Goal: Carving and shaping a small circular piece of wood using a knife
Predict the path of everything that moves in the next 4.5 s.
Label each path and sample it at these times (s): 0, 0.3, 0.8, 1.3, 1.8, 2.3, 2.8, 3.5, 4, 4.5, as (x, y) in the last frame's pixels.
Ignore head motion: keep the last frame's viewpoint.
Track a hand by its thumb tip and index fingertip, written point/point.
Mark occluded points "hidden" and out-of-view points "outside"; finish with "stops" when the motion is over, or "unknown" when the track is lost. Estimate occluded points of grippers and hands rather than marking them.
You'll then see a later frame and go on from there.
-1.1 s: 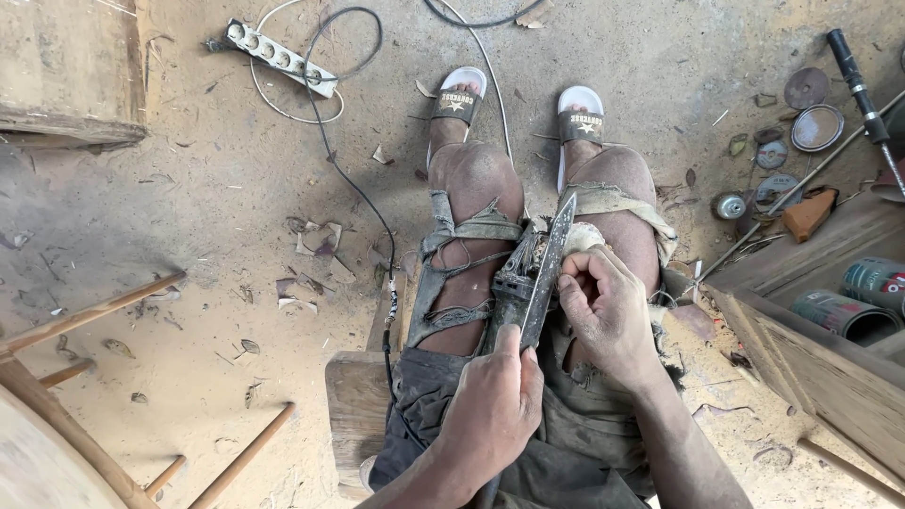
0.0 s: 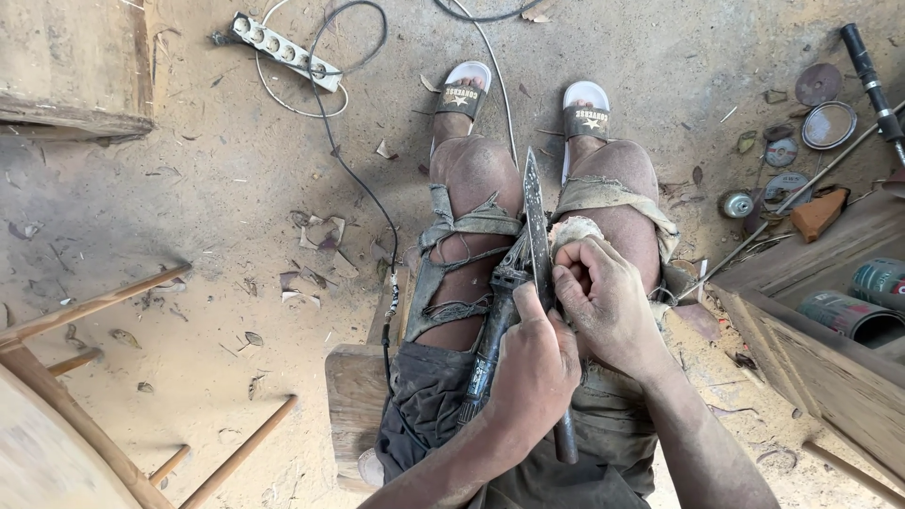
long steel knife: (544, 290) (545, 279) (543, 282) (539, 293) (491, 292) (537, 292) (537, 297) (541, 271) (543, 284) (546, 310)
black angle grinder with round sanding disc: (496, 322) (498, 323) (501, 324) (518, 331) (527, 328) (527, 331) (531, 334) (537, 340) (533, 337) (548, 345)
left hand: (560, 324)/(536, 300) (560, 305)/(543, 294) (554, 314)/(539, 289) (552, 319)/(536, 302) (505, 315)/(494, 292) (546, 317)/(531, 297) (542, 319)/(531, 300) (544, 298)/(540, 284) (559, 313)/(543, 297) (561, 329)/(548, 314)
right hand: (560, 276)/(562, 275) (560, 273)/(563, 271) (554, 262)/(557, 265) (566, 255)/(561, 263) (544, 248)/(547, 252) (556, 248)/(551, 251) (557, 247)/(553, 248) (561, 237)/(558, 244) (565, 235)/(558, 238) (574, 223)/(569, 227)

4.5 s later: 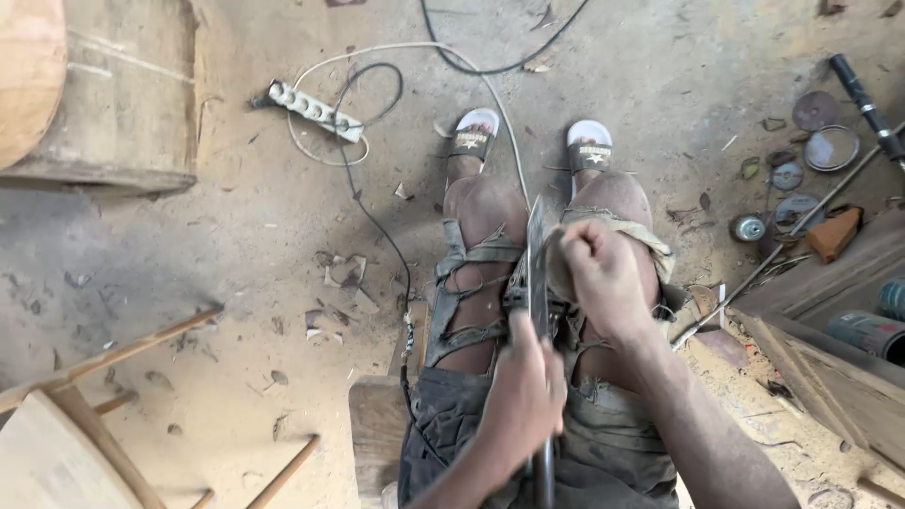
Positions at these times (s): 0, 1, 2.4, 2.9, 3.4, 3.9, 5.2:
long steel knife: (539, 325) (497, 324) (517, 321) (523, 322) (498, 271) (531, 231) (444, 279)
black angle grinder with round sanding disc: (543, 361) (529, 348) (538, 337) (538, 331) (528, 350) (528, 349) (500, 378)
left hand: (553, 344)/(542, 330) (509, 344)/(506, 326) (524, 341)/(521, 327) (532, 347)/(525, 334) (527, 292)/(515, 279) (550, 267)/(535, 241) (445, 285)/(453, 298)
right hand: (564, 243)/(558, 247) (545, 261)/(548, 260) (547, 226)/(555, 232) (593, 210)/(586, 222) (525, 240)/(562, 256) (557, 226)/(566, 251) (501, 351)/(490, 271)

